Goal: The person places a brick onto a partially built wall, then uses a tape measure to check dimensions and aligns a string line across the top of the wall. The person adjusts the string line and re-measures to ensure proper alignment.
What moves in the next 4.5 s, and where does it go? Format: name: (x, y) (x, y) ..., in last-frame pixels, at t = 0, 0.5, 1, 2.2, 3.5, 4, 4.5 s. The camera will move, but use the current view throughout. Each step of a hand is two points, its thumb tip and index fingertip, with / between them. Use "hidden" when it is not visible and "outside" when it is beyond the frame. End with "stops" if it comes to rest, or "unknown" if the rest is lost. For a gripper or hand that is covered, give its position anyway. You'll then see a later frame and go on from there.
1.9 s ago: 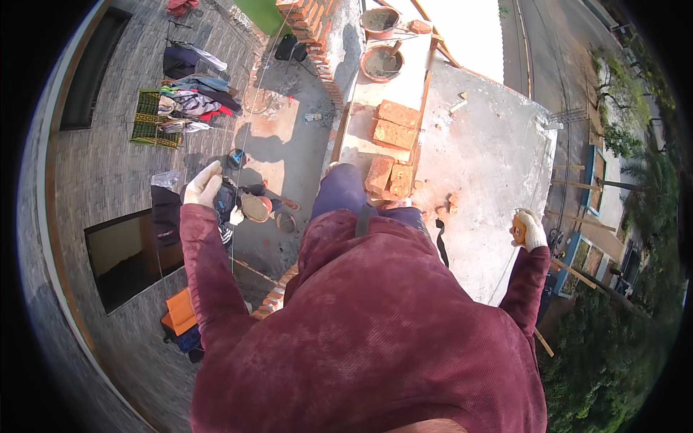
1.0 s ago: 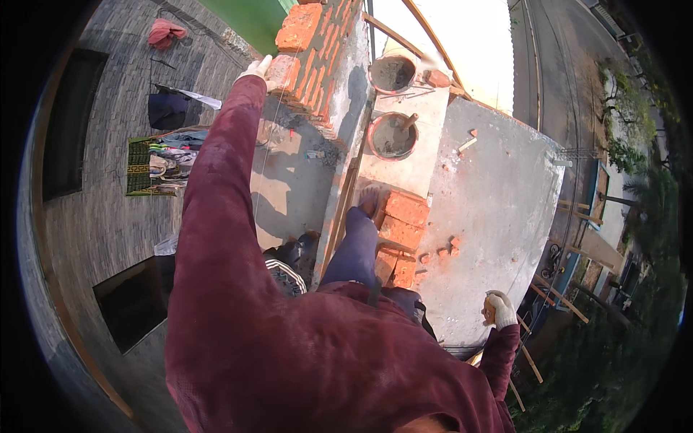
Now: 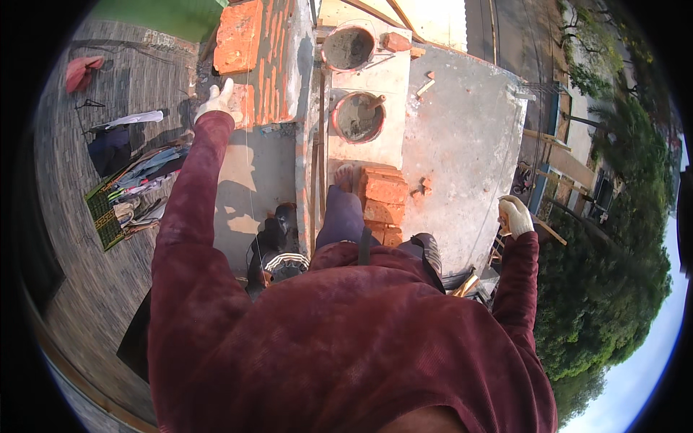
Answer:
yellow tape measure: (504, 221) (507, 215) (509, 209) hidden (497, 8) outside outside
left hand: (235, 114)/(228, 78) (234, 112)/(227, 78) (224, 125)/(221, 83) (215, 132)/(219, 92) (232, 152)/(229, 116) outside outside
right hand: (504, 202)/(500, 198) (453, 284)/(448, 283) (507, 190)/(502, 189) (527, 167)/(523, 169) outside outside outside

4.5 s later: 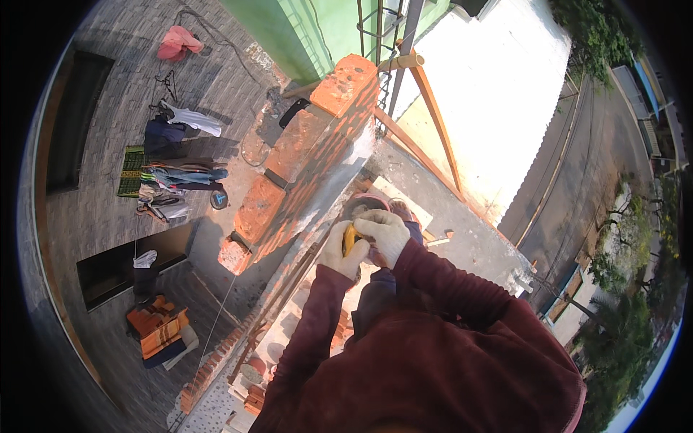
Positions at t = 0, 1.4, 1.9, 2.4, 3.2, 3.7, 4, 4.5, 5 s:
yellow tape measure: (349, 239) (332, 254) (296, 206) (305, 175) (302, 167) stops
thin white string line: (224, 303) (349, 138) (339, 141) (341, 143) (353, 135) (354, 137) (357, 135) (361, 131) (363, 134)
left hand: (363, 243)/(352, 222) (332, 250)/(343, 247) (295, 208)/(298, 193) (309, 174)/(310, 170) (309, 168)/(308, 163) (307, 169)/(304, 163) (309, 169)/(307, 161) (313, 175)/(310, 164) (312, 173)/(307, 158)
right hand: (358, 221)/(354, 220) (444, 28)/(433, 23) (411, 35)/(410, 35) (419, 29)/(414, 33) (428, 33)/(417, 30) (433, 33)/(433, 28) (431, 35)/(430, 25) (431, 32)/(418, 19) (420, 20)/(416, 17)

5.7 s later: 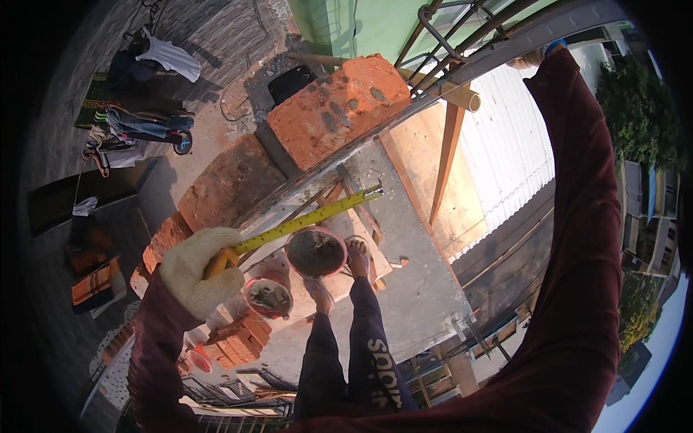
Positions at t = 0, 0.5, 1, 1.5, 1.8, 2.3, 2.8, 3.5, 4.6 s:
yellow tape measure: (222, 263) (222, 265) (230, 256) (232, 253) (211, 262) (228, 273) (229, 273) (238, 268) (198, 60)
thin white string line: (346, 160) (347, 158) (342, 155) (339, 152) (334, 149) (338, 154) (338, 152) (338, 150) (289, 175)
left hand: (234, 279)/(234, 240) (234, 281)/(235, 243) (241, 267)/(240, 235) (244, 262)/(240, 230) (224, 275)/(219, 239) (244, 284)/(240, 247) (242, 283)/(238, 249) (248, 279)/(246, 245) (207, 71)/(210, 42)
right hand: (502, 43)/(494, 27) (507, 46)/(500, 30) (517, 67)/(505, 69) (507, 54)/(505, 57) (524, 52)/(519, 57) (517, 37)/(507, 44) (508, 23)/(497, 33) (510, 21)/(503, 29) (301, 315)/(303, 313)

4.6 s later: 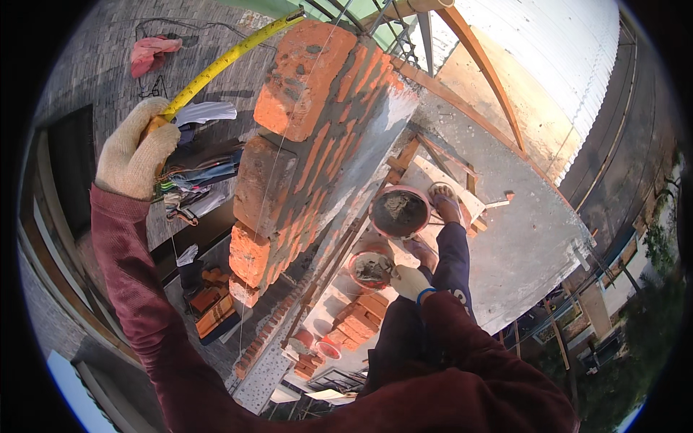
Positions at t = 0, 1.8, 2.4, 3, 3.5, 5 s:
yellow tape measure: (156, 130) (249, 184) stops
thin white string line: (279, 152) (231, 74) outside (224, 94) (213, 104) (227, 104)
left hand: (170, 128)/(169, 109) (213, 163)/(197, 137) (366, 166)/(347, 121) outside outside outside
right hand: (392, 277)/(395, 274) outside outside outside outside outside

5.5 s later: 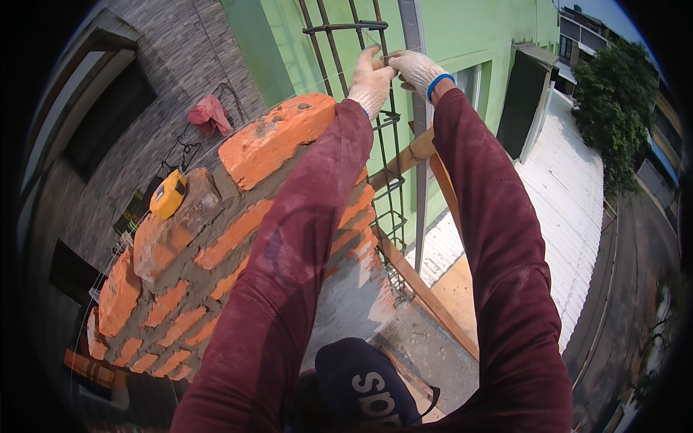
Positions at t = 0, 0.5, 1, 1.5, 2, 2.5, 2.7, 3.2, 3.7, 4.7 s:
thin white string line: (217, 145) (218, 141) (218, 142) (216, 146) (215, 144) (219, 138) (223, 136) (217, 142) (219, 145) (351, 57)
short piece of tie wire: (381, 54) (396, 56) (394, 57) (397, 58) (401, 63) (400, 60) (404, 58) (402, 60) (402, 60) (436, 42)
left hand: (396, 69)/(383, 52) (398, 71)/(394, 50) (395, 69)/(398, 55) (398, 71)/(393, 50) (400, 72)/(382, 46) (395, 75)/(387, 47) (398, 72)/(389, 49) (396, 87)/(402, 90) (394, 88)/(399, 84) (307, 82)/(302, 76)
right hand: (392, 65)/(387, 65) (396, 69)/(392, 66) (400, 59)/(408, 67) (397, 66)/(396, 69) (408, 63)/(408, 69) (417, 73)/(413, 70) (423, 98)/(421, 97) (406, 113)/(397, 109) (423, 73)/(426, 68) (439, 30)/(440, 33)

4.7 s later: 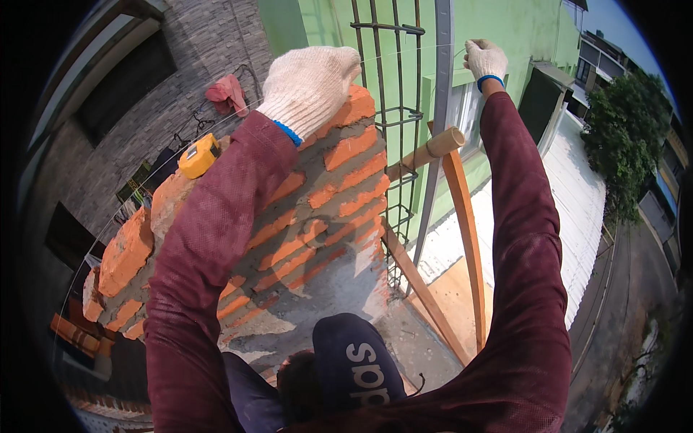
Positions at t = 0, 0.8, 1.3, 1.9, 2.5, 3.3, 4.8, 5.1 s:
thin white string line: (384, 55) (399, 36) (401, 64) (403, 81) (400, 60) (409, 49) hidden hidden
short piece of tie wire: (461, 52) hidden hidden (470, 54) (479, 45) (506, 37) (262, 323) (271, 354)
left hand: (348, 71)/(343, 65) (369, 37)/(358, 29) (378, 15)/(378, 13) (389, 39)/(384, 24) (377, 45)/(377, 37) (351, 60)/(356, 52) (261, 348)/(257, 339) (247, 342)/(241, 337)
right hand: (466, 42)/(465, 44) (460, 30)/(453, 25) (467, 54)/(467, 47) (486, 61)/(482, 48) (495, 46)/(484, 31) (523, 46)/(519, 39) (305, 304)/(304, 299) (320, 345)/(329, 346)

